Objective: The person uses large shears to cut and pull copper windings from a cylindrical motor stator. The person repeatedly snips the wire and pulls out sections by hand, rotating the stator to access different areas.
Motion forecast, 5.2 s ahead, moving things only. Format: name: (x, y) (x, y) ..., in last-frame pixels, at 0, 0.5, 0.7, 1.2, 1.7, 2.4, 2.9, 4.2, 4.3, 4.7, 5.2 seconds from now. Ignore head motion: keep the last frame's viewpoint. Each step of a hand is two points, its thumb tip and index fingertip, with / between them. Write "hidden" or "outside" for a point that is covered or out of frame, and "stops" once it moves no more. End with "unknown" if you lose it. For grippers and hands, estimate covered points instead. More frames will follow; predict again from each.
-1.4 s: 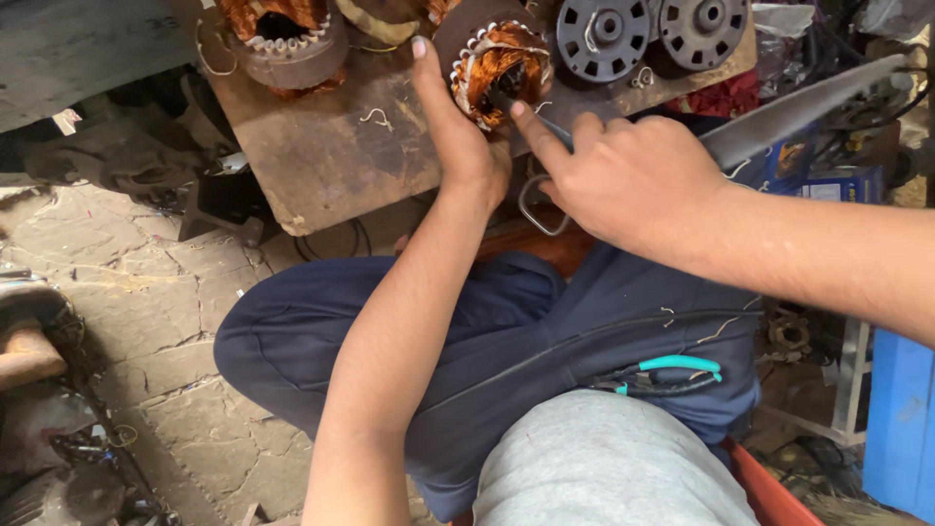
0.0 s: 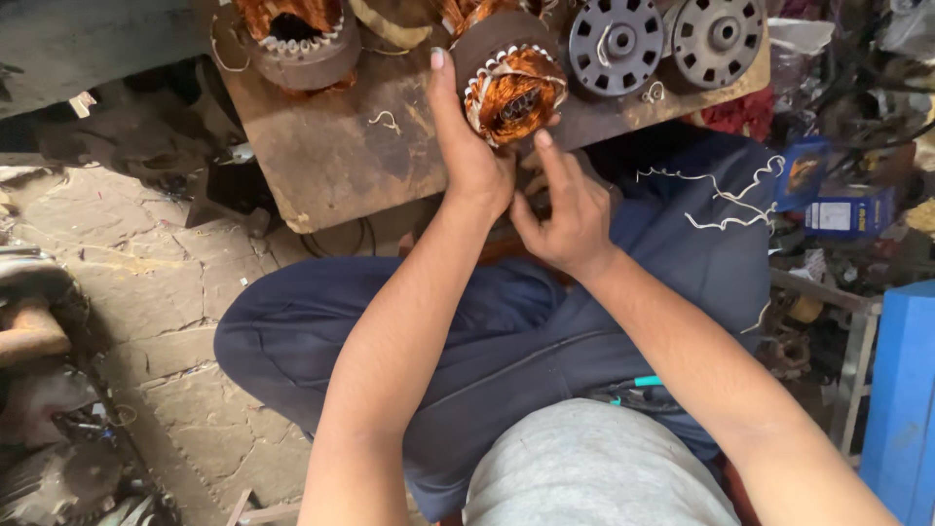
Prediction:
copper-wound motor stator: (507, 73) (512, 70) (516, 72) (521, 68) (512, 66) (537, 59) (547, 90) (526, 81) (526, 76) (521, 52) (519, 40)
left hand: (434, 55)/(487, 37) (438, 54)/(492, 43) (442, 56)/(484, 44) (457, 66)/(488, 56) (439, 64)/(481, 40) (397, 83)/(536, 55) (421, 119)/(518, 92) (394, 109)/(513, 92) (393, 107)/(513, 98) (391, 101)/(526, 95) (404, 95)/(523, 60)
right hand: (520, 186)/(540, 129) (524, 187)/(513, 114) (534, 172)/(523, 119) (539, 99)/(539, 112) (578, 119)/(580, 110) (612, 211)/(660, 168) (482, 220)/(523, 206) (494, 210)/(526, 186) (493, 211)/(526, 181) (484, 199)/(522, 135) (618, 192)/(584, 126)

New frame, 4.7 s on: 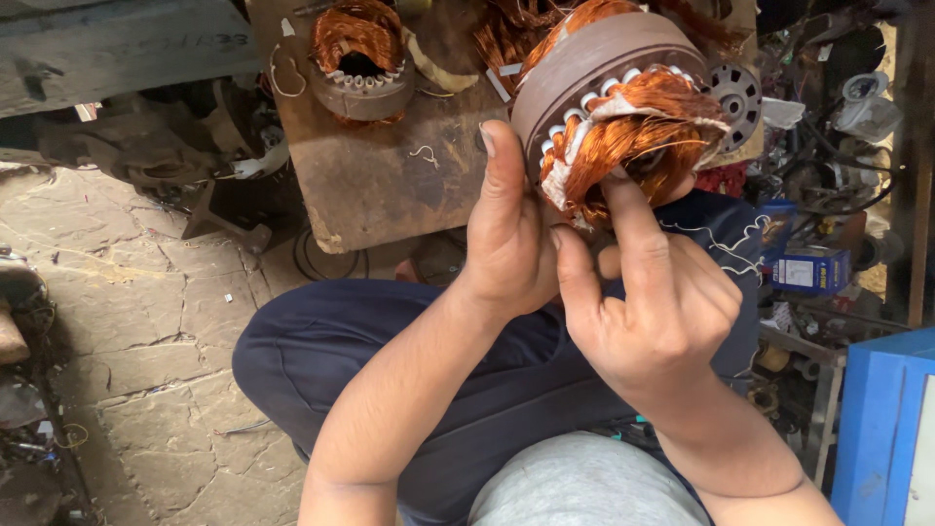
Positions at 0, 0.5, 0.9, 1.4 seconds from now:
copper-wound motor stator: (614, 105) (622, 97) (633, 110) (608, 105)
left hand: (483, 132)/(600, 139) (504, 129)/(600, 111) (532, 153)/(560, 79) (522, 158)/(515, 66)
right hand: (566, 221)/(622, 169) (713, 216)/(675, 166) (709, 142)/(740, 167) (683, 213)/(700, 203)

